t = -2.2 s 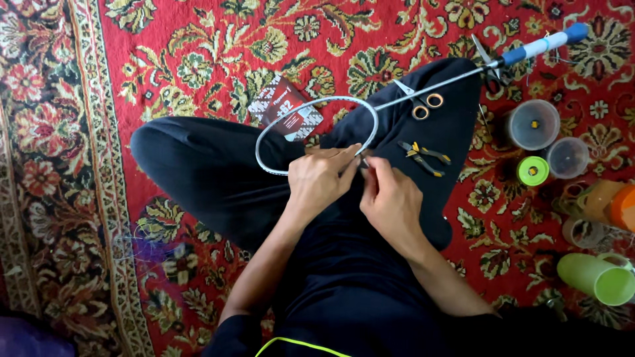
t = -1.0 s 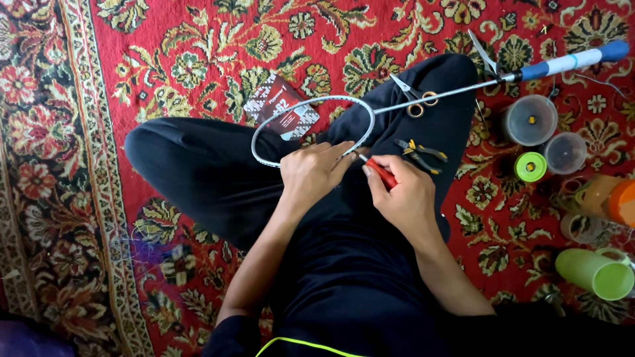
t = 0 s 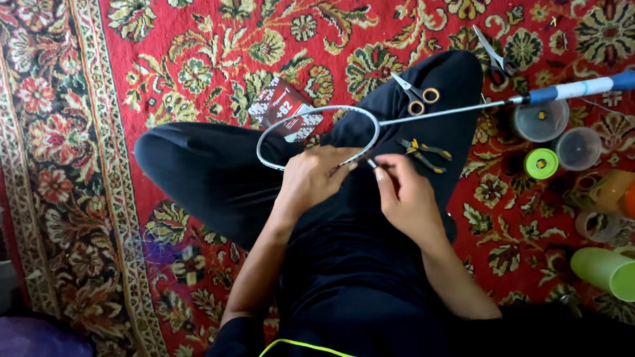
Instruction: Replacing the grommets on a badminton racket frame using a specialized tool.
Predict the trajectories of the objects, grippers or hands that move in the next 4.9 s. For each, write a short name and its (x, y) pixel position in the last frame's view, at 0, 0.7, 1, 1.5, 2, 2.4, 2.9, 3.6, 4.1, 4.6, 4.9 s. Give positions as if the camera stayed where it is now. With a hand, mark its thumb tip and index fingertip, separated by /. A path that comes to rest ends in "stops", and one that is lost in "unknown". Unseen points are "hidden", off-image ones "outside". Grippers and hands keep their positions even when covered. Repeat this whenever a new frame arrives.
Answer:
white badminton racket with blue grip: (380, 124) (383, 123) (382, 122) (374, 106) (334, 92) (323, 93) (320, 96) (319, 95) (316, 98) (326, 108) (331, 109)
red-handled grommet tool: (380, 173) (377, 173) (368, 173) (388, 180) (374, 189) (358, 187) (349, 193) (328, 185) (354, 184) (343, 181) (348, 182)
left hand: (358, 164)/(361, 151) (365, 160)/(364, 150) (365, 163)/(366, 152) (350, 159)/(356, 144) (333, 159)/(327, 139) (325, 161)/(318, 144) (322, 165)/(317, 147) (318, 163)/(315, 147) (319, 165)/(311, 145) (328, 169)/(323, 154) (334, 169)/(328, 154)
right hand: (378, 171)/(375, 158) (375, 169)/(369, 164) (368, 174)/(368, 166) (376, 182)/(386, 159) (354, 182)/(356, 171) (337, 181)/(339, 169) (332, 188)/(335, 168) (323, 183)/(318, 171) (331, 179)/(333, 165) (343, 183)/(340, 171) (340, 184)/(337, 169)

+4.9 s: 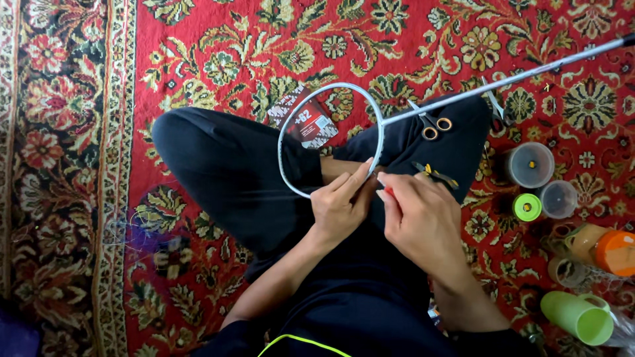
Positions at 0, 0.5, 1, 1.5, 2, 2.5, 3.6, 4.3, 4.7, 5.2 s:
white badminton racket with blue grip: (383, 122) (367, 120) (368, 126) (368, 127) (369, 133) (372, 137) (373, 140) (368, 141) (375, 151) (398, 137)
red-handled grommet tool: (389, 190) (405, 200) (399, 198) (397, 200) (389, 205) (410, 201) (382, 197) (406, 197) (398, 202) (411, 187)
left hand: (372, 177)/(373, 162) (359, 172)/(358, 154) (357, 176)/(356, 158) (357, 177)/(355, 158) (356, 181)/(358, 166) (362, 183)/(360, 162) (361, 183)/(362, 166) (359, 184)/(363, 164) (364, 190)/(368, 172) (383, 178)/(386, 158)
right hand: (381, 190)/(379, 177) (388, 197)/(394, 182) (374, 191)/(376, 180) (375, 194)/(377, 182) (371, 196)/(375, 189) (391, 200)/(391, 181) (375, 197)/(371, 185) (382, 189)/(381, 177) (381, 199)/(387, 188) (403, 190)/(401, 179)

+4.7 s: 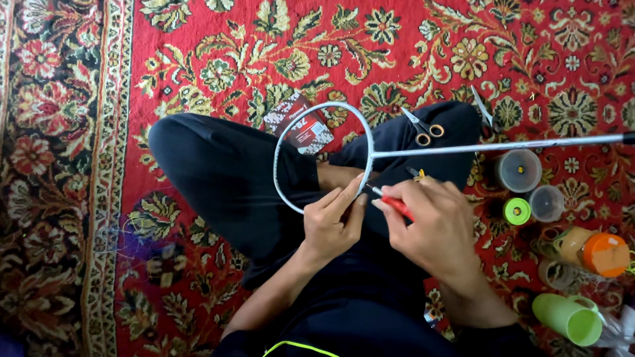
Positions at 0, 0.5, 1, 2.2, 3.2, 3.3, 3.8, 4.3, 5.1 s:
white badminton racket with blue grip: (373, 155) (395, 141) (352, 73) (347, 77) stops
red-handled grommet tool: (395, 205) (408, 190) (430, 156) (371, 109) stops
dark red patterned string packet: (299, 125) (299, 125) (299, 125) (301, 117) (362, 146) (355, 144) (347, 134) (348, 137) (371, 136)
scissors with black and orange handles: (422, 128) (422, 128) (422, 128) (422, 128) (422, 128) (422, 128) (431, 132) (451, 142) (430, 155)
left hand: (362, 193)/(367, 176) (380, 181)/(383, 162) (343, 100)/(345, 89) (462, 168)/(457, 148) (345, 148)/(342, 124) (338, 142)/(335, 123) (329, 134)/(324, 118) (332, 136)/(326, 121) (359, 172)/(377, 168)
right hand: (379, 202)/(385, 191) (400, 193)/(397, 182) (427, 159)/(432, 147) (321, 118)/(340, 104) (368, 171)/(375, 160) (415, 159)/(419, 153) (429, 153)/(444, 143) (443, 161)/(455, 163) (430, 168)/(429, 167)

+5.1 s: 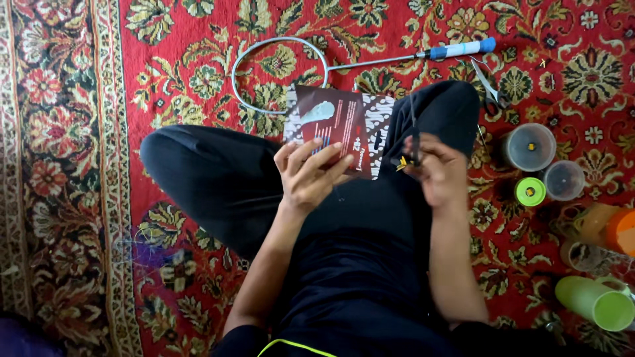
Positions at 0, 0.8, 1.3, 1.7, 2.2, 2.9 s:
dark red patterned string packet: (337, 131) (361, 146) (362, 181) (362, 189) (359, 163) (360, 160)
scissors with black and orange handles: (415, 141) (444, 139) stops
left hand: (333, 168)/(351, 162) (349, 181)/(371, 175) (356, 159)/(354, 154) (357, 165)/(349, 176) (341, 146)/(343, 145) (342, 144)/(348, 136)
right hand: (417, 155)/(416, 154) (396, 143)/(399, 126) (377, 151)/(366, 156) (358, 151)/(366, 166) (392, 131)/(392, 139) (364, 147)/(370, 135)

